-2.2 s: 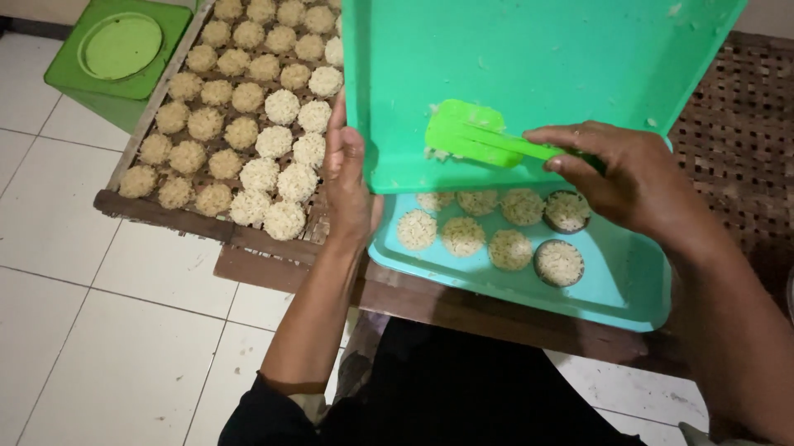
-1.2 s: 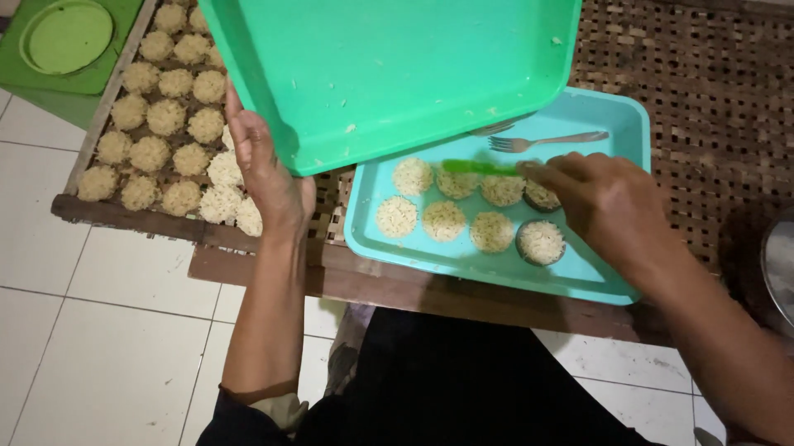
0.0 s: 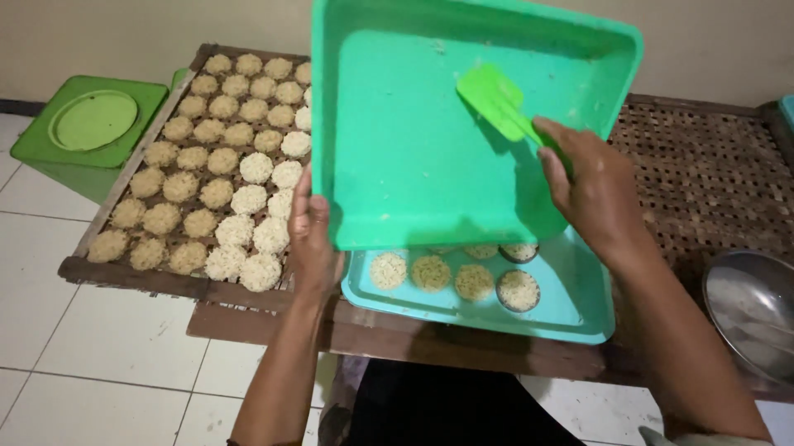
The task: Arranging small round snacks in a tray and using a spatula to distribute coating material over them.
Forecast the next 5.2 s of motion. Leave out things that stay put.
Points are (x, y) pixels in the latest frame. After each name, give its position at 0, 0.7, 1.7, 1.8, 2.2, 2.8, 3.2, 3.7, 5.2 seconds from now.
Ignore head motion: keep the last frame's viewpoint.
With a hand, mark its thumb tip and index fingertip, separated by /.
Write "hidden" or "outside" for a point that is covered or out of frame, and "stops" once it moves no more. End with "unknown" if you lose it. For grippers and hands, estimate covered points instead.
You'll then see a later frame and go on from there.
green rectangular plastic tub: (459, 124) (462, 126) (482, 129) (487, 132) (507, 143) (463, 126) (450, 115) (448, 119) (371, 119)
lime green plastic spatula: (521, 124) (493, 126) (456, 125) (448, 117) (450, 119) (540, 136) (532, 126) (549, 132) (556, 256)
left hand: (314, 196)/(307, 168) (330, 202)/(317, 164) (343, 198)/(339, 162) (344, 200)/(339, 162) (345, 199)/(343, 163) (329, 204)/(322, 167) (323, 202)/(310, 169) (322, 209)/(308, 179) (276, 200)/(253, 170)
right hand: (542, 150)/(536, 123) (517, 157)/(512, 125) (485, 154)/(476, 122) (476, 147)/(465, 112) (482, 143)/(462, 109) (559, 165)/(559, 132) (553, 164)/(553, 128) (566, 161)/(563, 130) (589, 285)/(564, 260)

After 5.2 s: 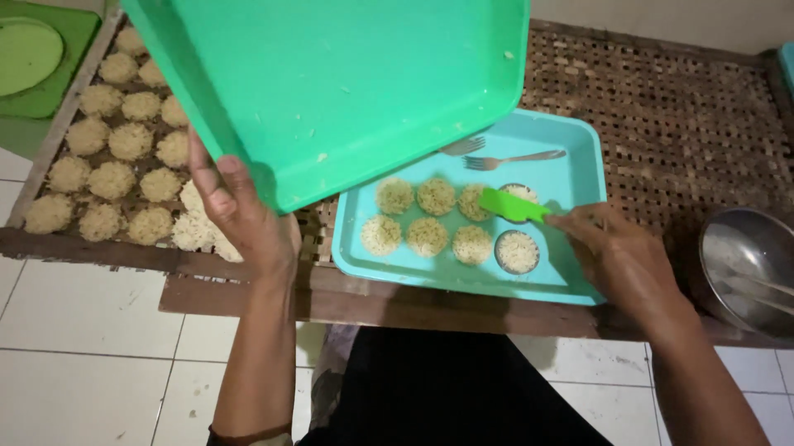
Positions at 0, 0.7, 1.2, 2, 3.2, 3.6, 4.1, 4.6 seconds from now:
green rectangular plastic tub: (341, 56) (407, 15) outside (425, 41) (484, 58) (504, 100) (515, 116) (524, 109)
lime green plastic spatula: (546, 216) (566, 136) (636, 58) (628, 28) outside outside outside outside
left hand: (229, 158)/(197, 122) (336, 157)/(290, 122) (435, 205)/(313, 138) (347, 166)/(313, 84) (371, 201)/(337, 95) (364, 208)/(344, 103) (372, 207)/(355, 96) (367, 211)/(349, 103)
right hand: (579, 245)/(554, 220) (536, 106)/(538, 93) (574, 47)/(590, 5) (622, 60)/outside outside outside outside outside

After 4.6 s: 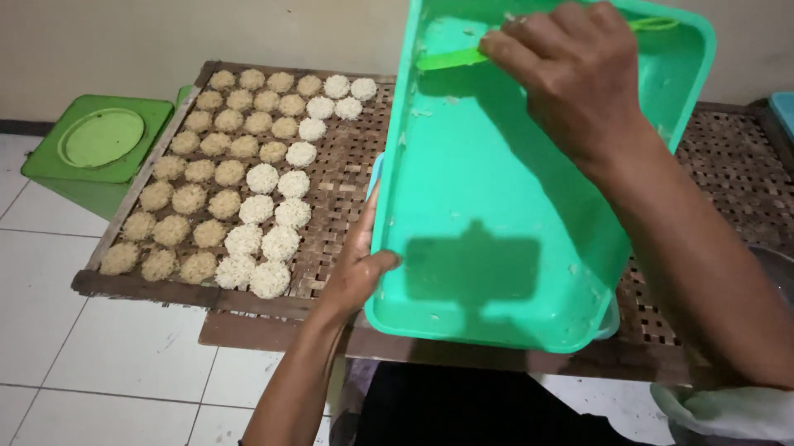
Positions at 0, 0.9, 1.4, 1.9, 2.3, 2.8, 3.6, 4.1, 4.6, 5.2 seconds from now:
green rectangular plastic tub: (527, 173) (499, 141) (531, 158) (497, 133) (524, 162) (515, 152) (537, 174) (524, 162) (540, 181) (515, 172)
lime green plastic spatula: (502, 48) (446, 198) (427, 95) (491, 143) (484, 108) (523, 100) (499, 89) (520, 69) (510, 83) (547, 68)
left hand: (394, 260)/(381, 172) (404, 242)/(369, 164) (409, 262)/(394, 173) (404, 240)/(370, 157) (408, 259)/(386, 169) (406, 250)/(378, 165) (411, 271)/(401, 178) (412, 261)/(396, 167) (419, 271)/(411, 181) (413, 258)/(391, 170)
right hand: (504, 29)/(489, 35) (457, 206)/(431, 180) (437, 108)/(427, 78) (507, 151)/(461, 135) (498, 120)/(450, 105) (523, 112)/(502, 95) (490, 102)/(476, 84) (513, 83)/(500, 61) (513, 93)/(493, 74) (541, 78)/(536, 61)

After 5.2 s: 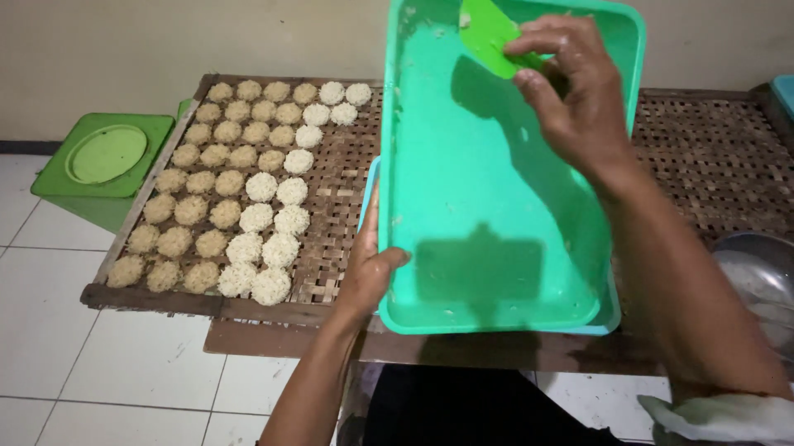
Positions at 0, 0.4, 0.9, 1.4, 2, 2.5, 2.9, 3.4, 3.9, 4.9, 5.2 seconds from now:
green rectangular plastic tub: (502, 167) (514, 179) (535, 182) (521, 169) (501, 164) (523, 171) (511, 167) (510, 177) (486, 166) (471, 165) (474, 171)
lime green plastic spatula: (527, 61) (536, 48) (516, 8) (501, 42) (501, 131) (499, 146) (486, 146) (488, 151) (468, 144) (458, 137) (462, 141)
left hand: (405, 258)/(379, 171) (404, 268)/(390, 177) (398, 271)/(383, 178) (398, 263)/(383, 167) (398, 253)/(371, 171) (419, 262)/(404, 170) (415, 260)/(398, 170) (416, 269)/(401, 170) (405, 258)/(380, 160) (393, 250)/(369, 156) (397, 260)/(376, 163)
right hand: (523, 71)/(516, 54) (511, 49)/(511, 49) (499, 29)/(491, 31) (499, 58)/(497, 70) (512, 138)/(493, 112) (421, 80)/(419, 78) (411, 115)/(413, 111) (490, 24)/(471, 22) outside/(550, 17) (587, 103)/(570, 88) (592, 109)/(586, 104)

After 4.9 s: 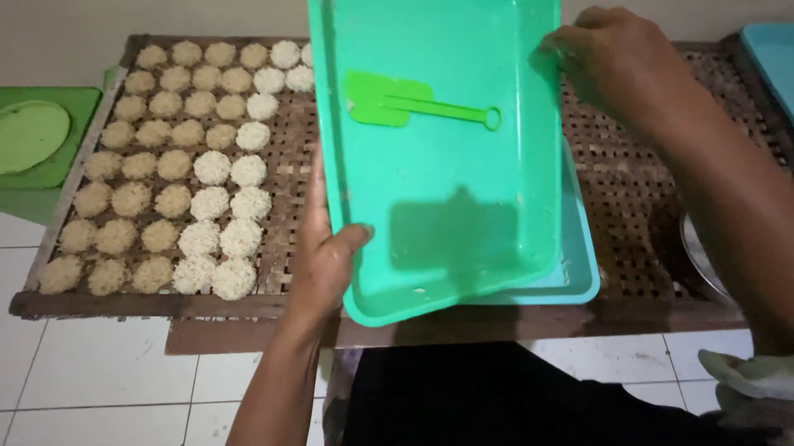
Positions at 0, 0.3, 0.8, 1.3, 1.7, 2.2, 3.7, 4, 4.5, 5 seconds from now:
green rectangular plastic tub: (440, 139) (444, 145) (420, 138) (444, 138) (462, 150) (461, 144) (337, 136) (332, 134) (346, 125) (376, 125)
lime green plastic spatula: (424, 107) (429, 111) (406, 100) (424, 95) (442, 112) (441, 102) (298, 77) (288, 81) (316, 70) (356, 77)
left hand: (360, 238)/(324, 133) (365, 249)/(332, 140) (363, 229)/(298, 133) (371, 229)/(310, 142) (351, 193)/(320, 148) (339, 190)/(316, 145) (257, 169)/(217, 137) (249, 168)/(209, 141) (268, 170)/(229, 138) (304, 175)/(262, 134)
right hand: (562, 61)/(544, 45) (567, 68)/(560, 63) (516, 184)/(508, 180) (465, 182)/(468, 184) (413, 166)/(418, 178) (361, 186)/(373, 191) (538, 220)/(537, 209) (545, 210)/(540, 205) (538, 210)/(538, 206) (508, 143)/(512, 150)

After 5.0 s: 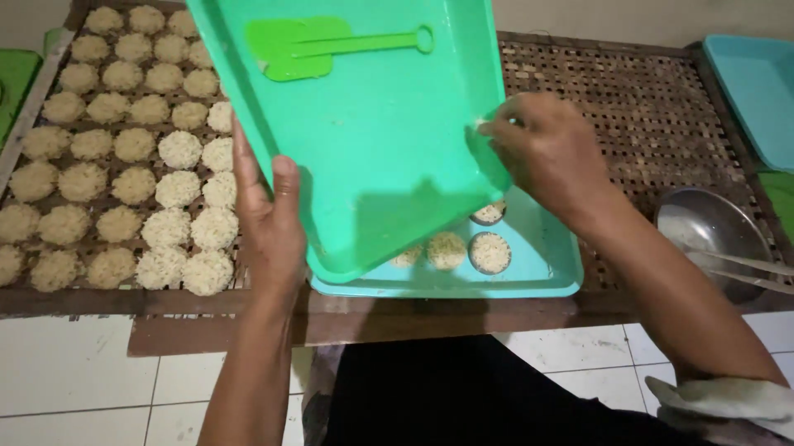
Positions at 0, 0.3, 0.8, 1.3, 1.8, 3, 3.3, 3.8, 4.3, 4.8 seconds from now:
green rectangular plastic tub: (362, 102) (366, 108) (379, 108) (394, 108) (471, 123) (465, 120) (431, 107) (412, 104) (404, 98) (429, 110)
lime green plastic spatula: (341, 45) (345, 49) (355, 51) (373, 66) (455, 99) (432, 100) (410, 61) (388, 54) (378, 52) (403, 82)
left hand: (280, 154)/(230, 105) (298, 155)/(243, 97) (303, 158)/(252, 106) (313, 170)/(271, 112) (366, 197)/(337, 131) (340, 195)/(316, 137) (295, 172)/(271, 108) (282, 161)/(243, 108) (283, 162)/(234, 118) (331, 182)/(288, 128)
right hand: (494, 129)/(498, 138) (480, 133)/(482, 147) (497, 136)/(497, 132) (531, 46)/(515, 39) outside (367, 34)/(373, 32) (353, 182)/(341, 175) (335, 224)/(328, 216) (357, 182)/(359, 183) (330, 126)/(323, 113)

